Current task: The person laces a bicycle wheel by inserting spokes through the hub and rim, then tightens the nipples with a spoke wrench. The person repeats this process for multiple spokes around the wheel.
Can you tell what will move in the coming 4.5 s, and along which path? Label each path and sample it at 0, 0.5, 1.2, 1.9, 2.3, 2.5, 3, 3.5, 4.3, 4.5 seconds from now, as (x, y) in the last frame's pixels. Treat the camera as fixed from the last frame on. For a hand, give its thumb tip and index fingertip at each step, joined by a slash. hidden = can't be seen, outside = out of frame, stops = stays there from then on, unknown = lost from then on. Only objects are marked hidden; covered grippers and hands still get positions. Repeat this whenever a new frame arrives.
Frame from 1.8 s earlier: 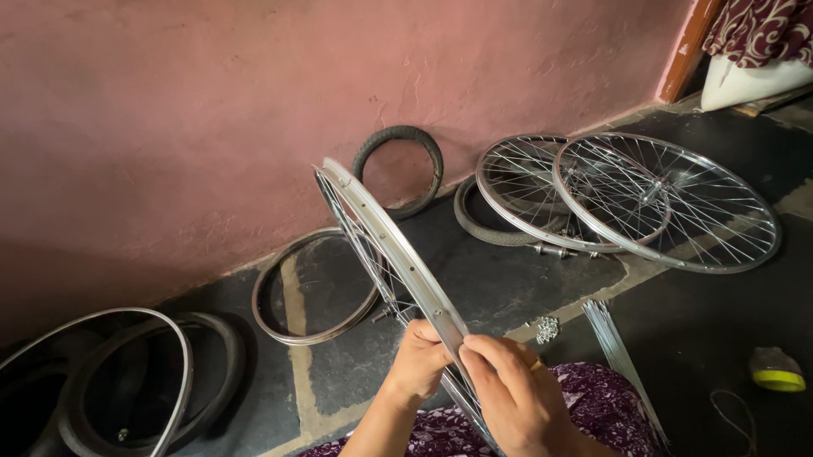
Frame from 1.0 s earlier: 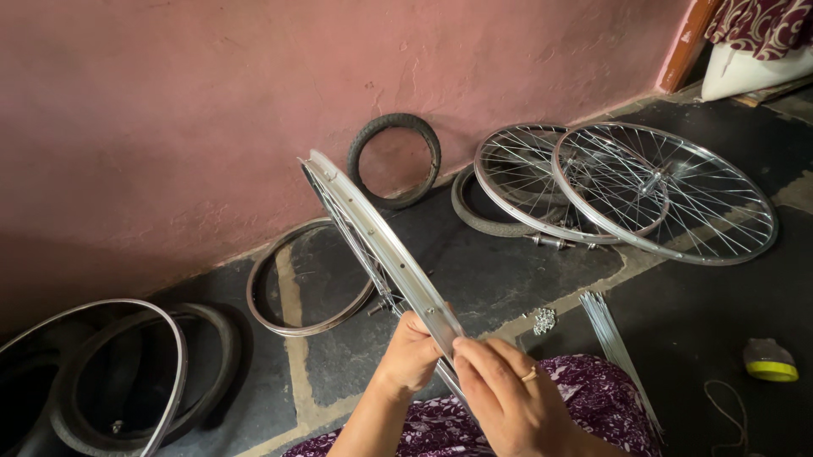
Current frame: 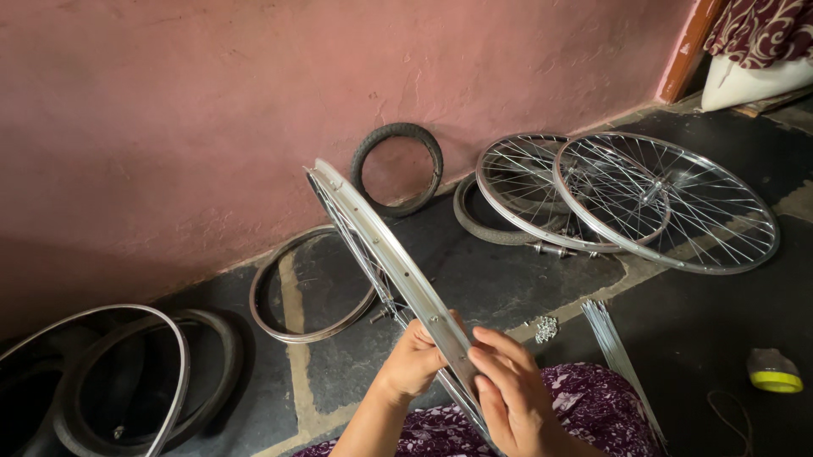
left hand: (457, 350)/(463, 343) (451, 330)/(459, 328) (463, 358)/(467, 341) (462, 347)/(468, 347) (459, 346)/(465, 341) (461, 344)/(468, 342) (467, 340)/(482, 331) (482, 359)/(490, 349) (354, 227)/(332, 184) (354, 217)/(356, 184)
right hand: (481, 379)/(478, 348) (482, 375)/(470, 347) (490, 376)/(500, 341) (494, 385)/(509, 347) (494, 385)/(503, 347) (493, 385)/(501, 344) (445, 358)/(452, 298) (463, 359)/(466, 318) (488, 391)/(503, 346) (500, 375)/(489, 341)

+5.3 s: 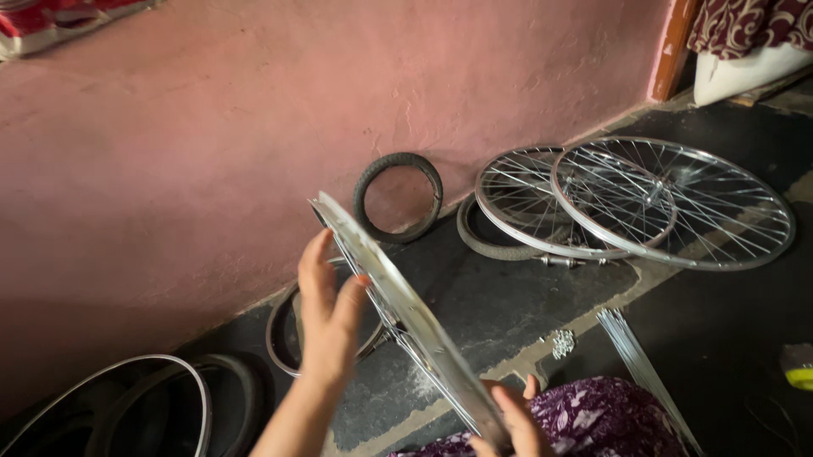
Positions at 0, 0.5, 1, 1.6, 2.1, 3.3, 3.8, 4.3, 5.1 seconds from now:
partly laced silver bicycle wheel: (409, 324) (361, 330) (376, 324) (373, 323) (334, 330) (322, 343) (326, 337) stops
thin steel spoke: hidden hidden hidden (678, 372) (496, 248) (440, 321) (451, 315) (452, 315) (434, 323)
left hand: (364, 282)/(326, 233) (303, 355)/(265, 268) outside/(304, 408) outside/(300, 419) (256, 451)/(225, 427) outside/(214, 453) outside/(225, 448) outside/(224, 447) outside/(236, 455)
right hand: (472, 437)/(493, 391) (568, 360)/(563, 362) (671, 416)/(676, 418) (728, 387)/(726, 390) (568, 279)/(558, 277) (512, 303)/(504, 308) (527, 295)/(518, 299) (530, 293)/(521, 298) (509, 305)/(501, 311)

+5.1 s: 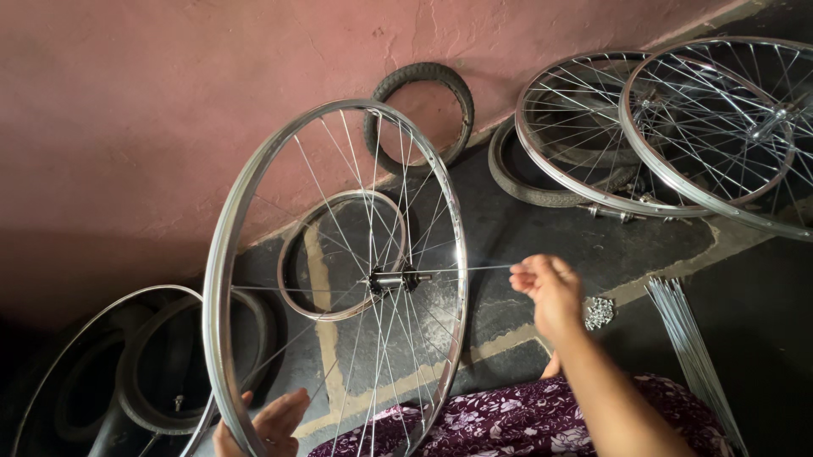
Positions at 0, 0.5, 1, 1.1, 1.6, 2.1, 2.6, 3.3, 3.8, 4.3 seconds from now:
partly laced silver bicycle wheel: (340, 279) (373, 274) (396, 271) (399, 269) (399, 263) (394, 265) (393, 273) (393, 267) (396, 261) (391, 280)
thin steel spoke: (451, 270) (376, 268) (373, 264) (372, 261) (374, 258) (348, 251) (363, 221) (387, 215) (384, 232) (371, 271)
left hand: (256, 414)/(247, 389) (327, 422)/(305, 375) (308, 339)/(333, 338) (320, 308)/(340, 296) (348, 233)/(351, 230) (307, 228)/(315, 221) (378, 185)/(326, 197) (377, 170)/(384, 159) (354, 210)/(368, 185) (266, 294)/(335, 282)
right hand: (539, 257)/(529, 262) (455, 277)/(469, 252) (435, 274)/(460, 236) (437, 274)/(452, 239) (435, 272)/(449, 233) (430, 276)/(444, 236) (425, 276)/(440, 236) (428, 276)/(444, 234) (429, 278)/(447, 237) (402, 271)/(400, 262)

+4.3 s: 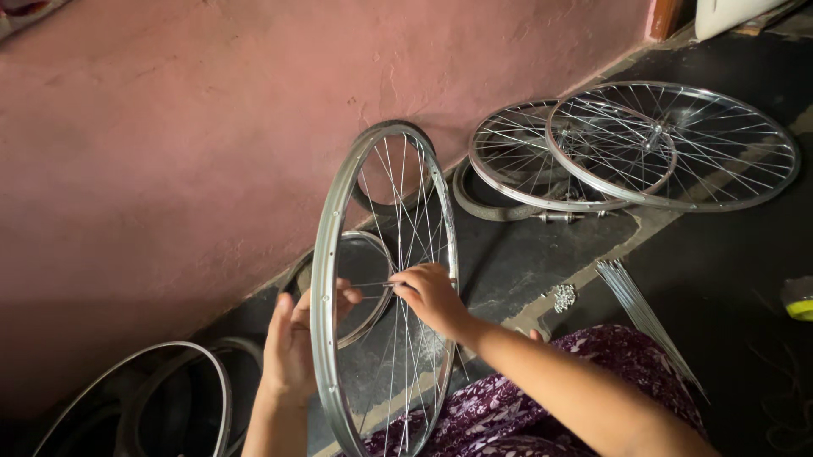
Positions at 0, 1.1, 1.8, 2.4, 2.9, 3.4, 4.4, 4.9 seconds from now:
partly laced silver bicycle wheel: (386, 289) (389, 287) (382, 285) (367, 291) (387, 279) (416, 266) (447, 276) (433, 290)
left hand: (284, 303)/(340, 290) (380, 407)/(355, 376) (382, 441)/(383, 424) outside/(371, 434) (390, 419)/(386, 378) (476, 333)/(463, 316) (500, 323)/(505, 322) (484, 336)/(482, 332)
right hand: (394, 288)/(391, 280) (406, 377)/(396, 383) (549, 265)/(542, 262) (553, 313)/(551, 314) (507, 299)/(508, 297) (492, 409)/(483, 400) (532, 408)/(533, 400) (565, 367)/(567, 356)

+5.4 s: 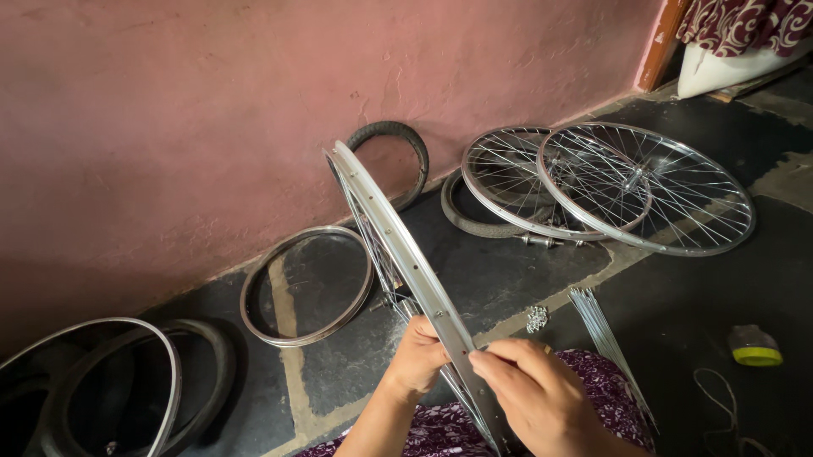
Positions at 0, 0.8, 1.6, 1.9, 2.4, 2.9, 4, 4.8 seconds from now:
right hand: (486, 375)/(479, 353) (463, 374)/(465, 357) (482, 382)/(480, 341) (495, 405)/(503, 355) (494, 415)/(500, 371) (488, 416)/(491, 369) (478, 383)/(472, 358) (498, 415)/(508, 376)

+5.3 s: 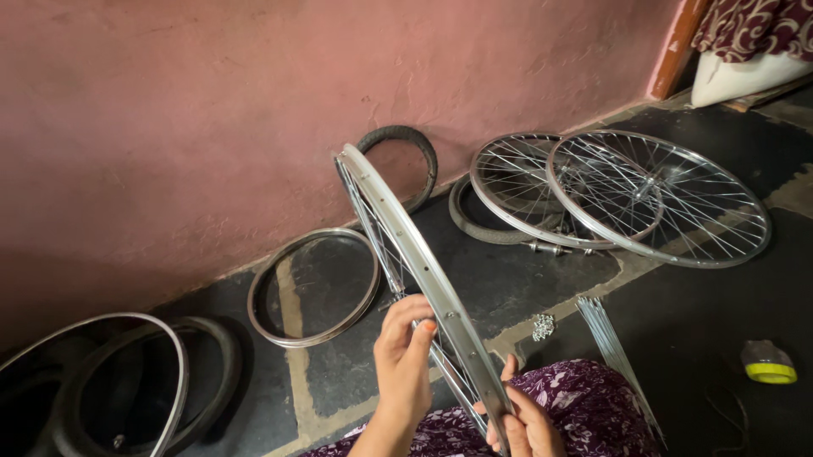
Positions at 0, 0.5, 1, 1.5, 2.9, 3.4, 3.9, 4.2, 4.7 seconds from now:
partly laced silver bicycle wheel: (422, 294) (420, 295) (420, 295) (419, 294) (419, 292) (377, 284) (371, 295) (375, 296) (357, 290)
left hand: (434, 329)/(437, 320) (444, 310)/(456, 313) (445, 316)/(448, 318) (439, 316)/(445, 310) (440, 307)/(452, 291) (368, 337)/(352, 299) (353, 440)/(340, 390) (357, 433)/(309, 395) (305, 402)/(283, 351)
right hand: (512, 420)/(506, 386) (509, 416)/(503, 383) (514, 413)/(505, 381) (511, 398)/(508, 368) (494, 403)/(476, 372) outside/(402, 403) (645, 391)/(660, 372) (633, 404)/(653, 403) (688, 381)/(683, 385)

